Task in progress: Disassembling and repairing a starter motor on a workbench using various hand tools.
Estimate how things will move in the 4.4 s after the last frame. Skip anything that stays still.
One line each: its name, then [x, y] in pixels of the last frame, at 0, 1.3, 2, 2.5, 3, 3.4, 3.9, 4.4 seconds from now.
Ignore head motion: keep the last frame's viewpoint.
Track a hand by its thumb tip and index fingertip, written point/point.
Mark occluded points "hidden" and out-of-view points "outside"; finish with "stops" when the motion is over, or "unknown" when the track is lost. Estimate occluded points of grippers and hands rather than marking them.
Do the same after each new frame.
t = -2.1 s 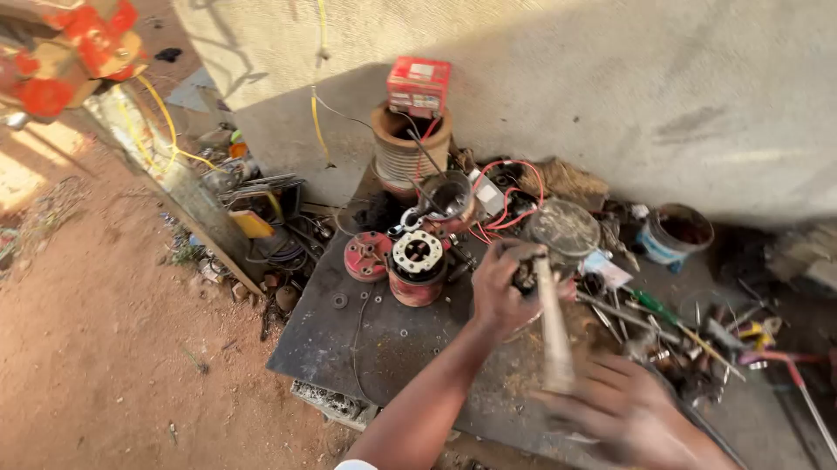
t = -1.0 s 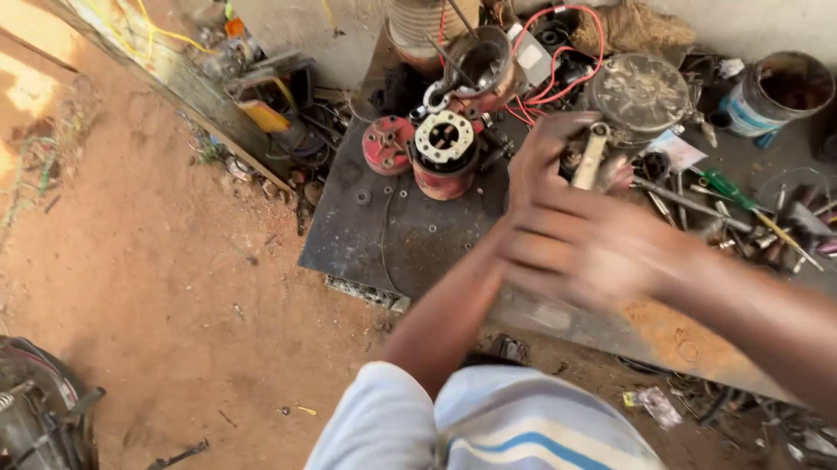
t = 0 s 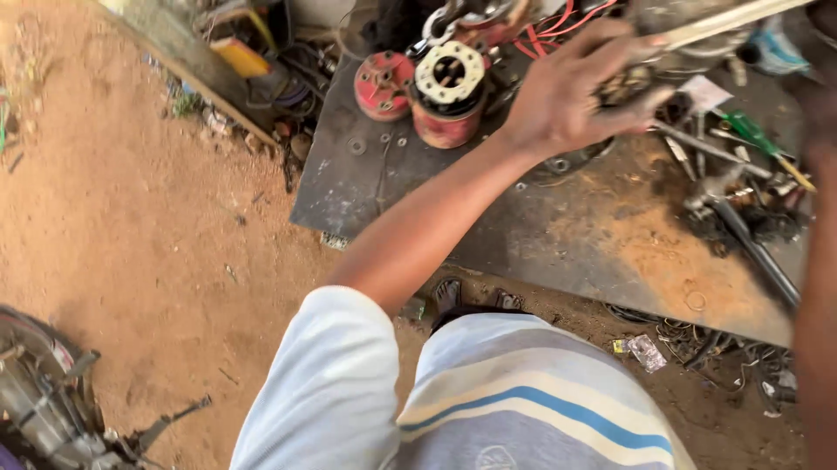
long silver ring spanner: hidden outside [540, 71] outside [563, 80] outside [578, 128] outside
dark grey starter motor: [634, 85] [655, 43] [646, 35] [642, 29] [670, 28] [657, 33] [658, 28] [664, 39]
left hand: [661, 109]/[659, 41] [641, 96]/[629, 31] [629, 94]/[594, 34] [624, 79]/[611, 22] [661, 78]/[609, 9] [639, 69]/[594, 37] [657, 82]/[601, 46] [653, 70]/[589, 48]

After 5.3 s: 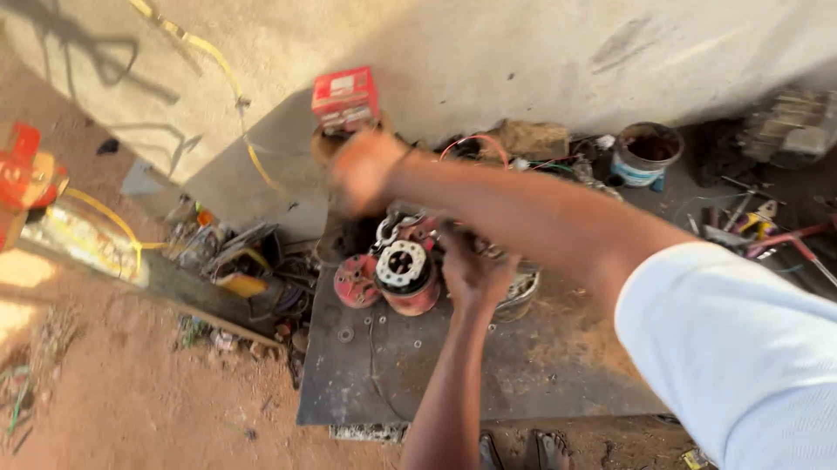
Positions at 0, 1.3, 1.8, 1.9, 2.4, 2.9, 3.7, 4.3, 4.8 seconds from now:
long silver ring spanner: hidden [500, 164] [533, 180] [543, 180] [581, 163] [617, 199] [651, 209] [606, 163] [621, 184]
dark grey starter motor: [510, 268] [541, 230] [548, 234] [546, 242] [535, 232] [536, 238] [521, 252] [518, 254] [516, 256]
left hand: [525, 238]/[472, 221] [530, 247]/[506, 179] [535, 250]/[517, 183] [542, 254]/[520, 181] [587, 240]/[558, 151] [565, 255]/[547, 155] [542, 274]/[515, 184] [545, 273]/[521, 190] [540, 265]/[504, 202]
right hand: [360, 206]/[360, 194] [517, 174]/[503, 158] [560, 178]/[551, 145] [569, 164]/[568, 144] [629, 93]/[620, 142] [683, 176]/[670, 210] [655, 254]/[651, 278] [704, 92]/[684, 143] [711, 151]/[697, 195]

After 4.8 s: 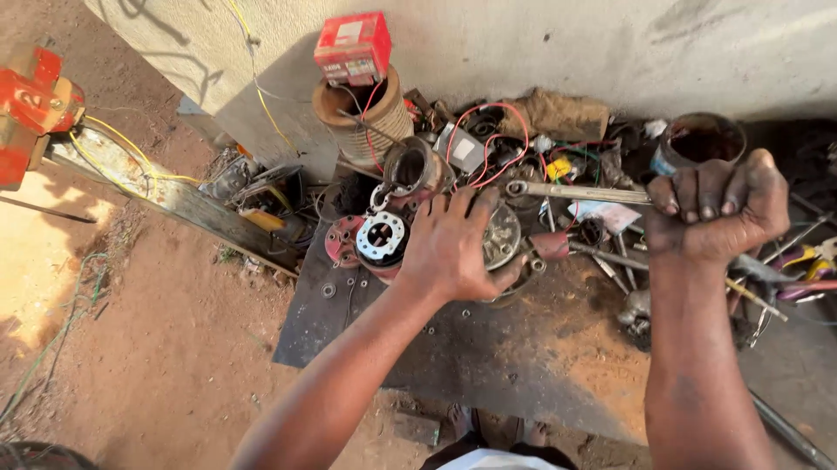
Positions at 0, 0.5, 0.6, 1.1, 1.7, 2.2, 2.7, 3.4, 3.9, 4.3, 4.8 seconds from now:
long silver ring spanner: [595, 193] [560, 236] [554, 232] [689, 287] [822, 341] stops
black greasy rag: [637, 329] [637, 329] [637, 329] [637, 329] [637, 329] [650, 303] [620, 337] [583, 337] [713, 366] [702, 347] [711, 355]
left hand: [513, 262]/[488, 184] [524, 260]/[498, 183] [520, 250]/[499, 176] [444, 268]/[415, 211] [428, 303]/[412, 266] [591, 309]/[581, 270] [617, 317]/[620, 322] [561, 355]/[548, 342] [448, 338]/[438, 324] [427, 341]/[414, 334] [427, 341]/[422, 331]
right hand: [763, 160]/[731, 214] [673, 303]/[646, 324] [663, 277]/[644, 295] outside [716, 336]/[704, 307] [651, 311]/[656, 288] [687, 334]/[640, 283] [611, 320]/[597, 294] [737, 318]/[735, 319] [700, 338]/[722, 330] [704, 339]/[724, 327]

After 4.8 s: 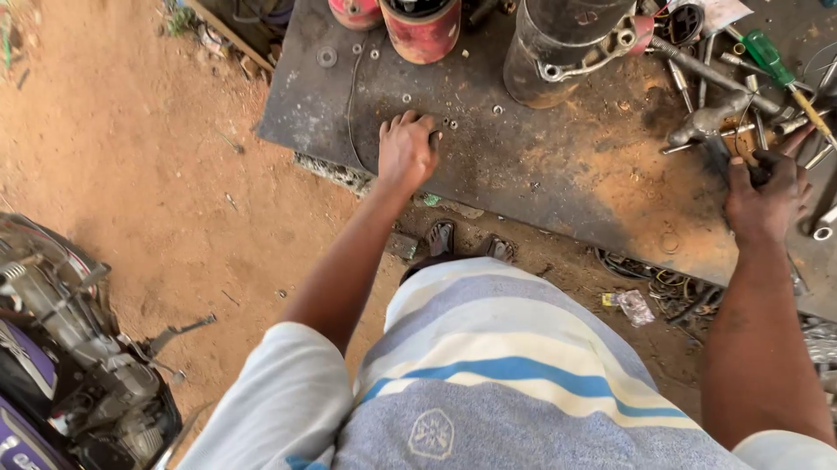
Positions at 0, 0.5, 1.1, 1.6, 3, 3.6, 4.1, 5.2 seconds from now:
black greasy rag: [756, 172] [754, 167] [745, 160] [743, 162] [785, 200] stops
small metal nut: [454, 124] [454, 124] [445, 98] [437, 75] hidden hidden hidden hidden
left hand: [437, 135]/[433, 124] [446, 116]/[452, 106] [452, 126]/[455, 109] [430, 74]/[430, 75] [391, 134]/[396, 134] [426, 140]/[423, 133] [520, 167]/[507, 170] [465, 163]/[455, 173]
right hand: [736, 167]/[762, 157] [734, 161]/[760, 153] [718, 153]/[747, 147] [716, 156]/[743, 153] [805, 158]/[827, 166] [799, 178]/[806, 185] [568, 177]/[566, 140] [550, 162]/[553, 162]

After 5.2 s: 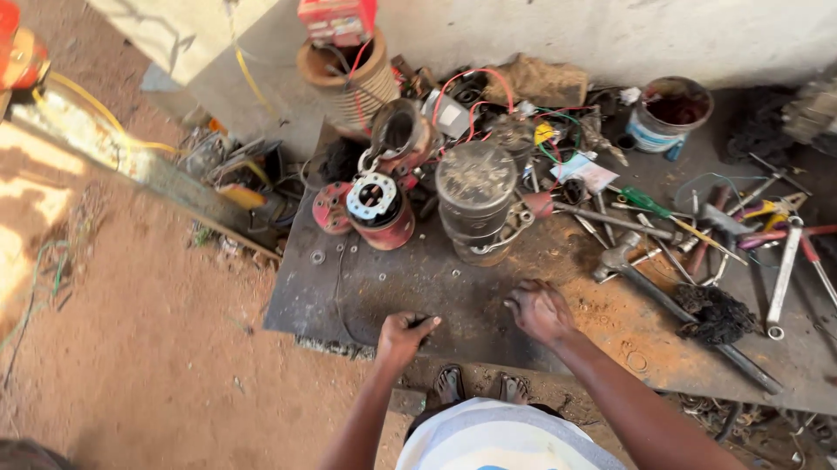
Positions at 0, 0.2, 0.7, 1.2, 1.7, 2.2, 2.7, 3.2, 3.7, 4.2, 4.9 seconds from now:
black greasy rag: [715, 315] [715, 315] [715, 315] hidden hidden hidden [725, 300] [741, 291] [731, 295] stops
T-handle socket wrench: hidden hidden hidden hidden hidden hidden hidden hidden hidden [751, 228] [627, 265]
left hand: [436, 320]/[431, 330] [433, 321]/[427, 330] [407, 318]/[406, 315] [389, 313]/[394, 308] [409, 221]/[407, 207] [477, 145]/[466, 134] [463, 141]/[467, 125] [469, 130]/[462, 123] [451, 146]/[448, 128] [454, 148]/[443, 141] [466, 142]/[437, 146]
right hand: [512, 305]/[515, 305] [517, 302]/[523, 307] [539, 262]/[537, 253] [532, 194]/[511, 173] [522, 187]/[541, 198] [689, 232]/[678, 240] [681, 302]/[706, 300] [693, 264]/[704, 250] [687, 289]/[713, 242] [776, 224]/[764, 222] [663, 271]/[628, 246]

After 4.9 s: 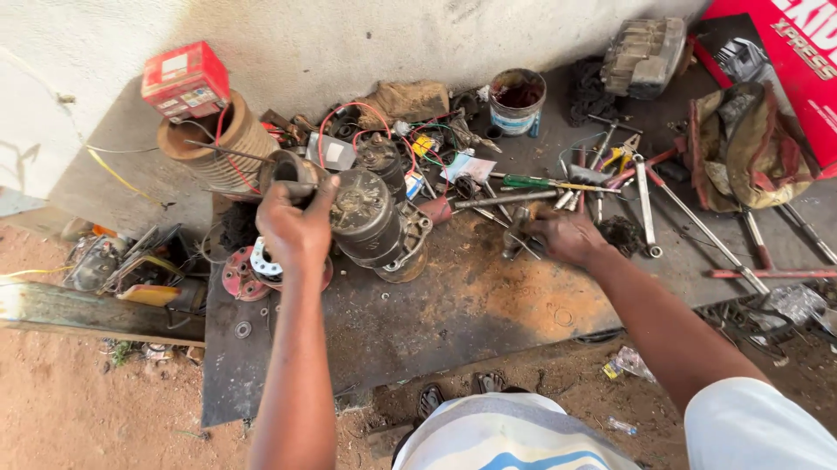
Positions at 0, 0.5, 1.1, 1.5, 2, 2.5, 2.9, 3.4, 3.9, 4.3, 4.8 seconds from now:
T-handle socket wrench: [526, 242] [566, 155] [440, 39] [453, 239] [455, 255] [475, 151] [384, 127] [350, 106] [352, 140] [354, 164] [351, 192]
left hand: [335, 183]/[310, 195] [322, 184]/[317, 181] [344, 206]/[327, 182] [301, 256]/[289, 239] [308, 272]/[303, 256] [321, 247]/[311, 224] [388, 207]/[381, 183] [354, 161]/[282, 92] [465, 124]/[389, 92] [322, 37]/[361, 104] [402, 128]/[393, 135]
right hand: [554, 236]/[521, 225] [561, 176]/[562, 148] [442, 44]/[433, 50] [472, 237]/[473, 212] [437, 258]/[434, 223] [459, 162]/[461, 166] [388, 14]/[376, 105] [299, 48]/[281, 34] [429, 162]/[442, 37] [568, 251]/[580, 232] [566, 263]/[587, 237]

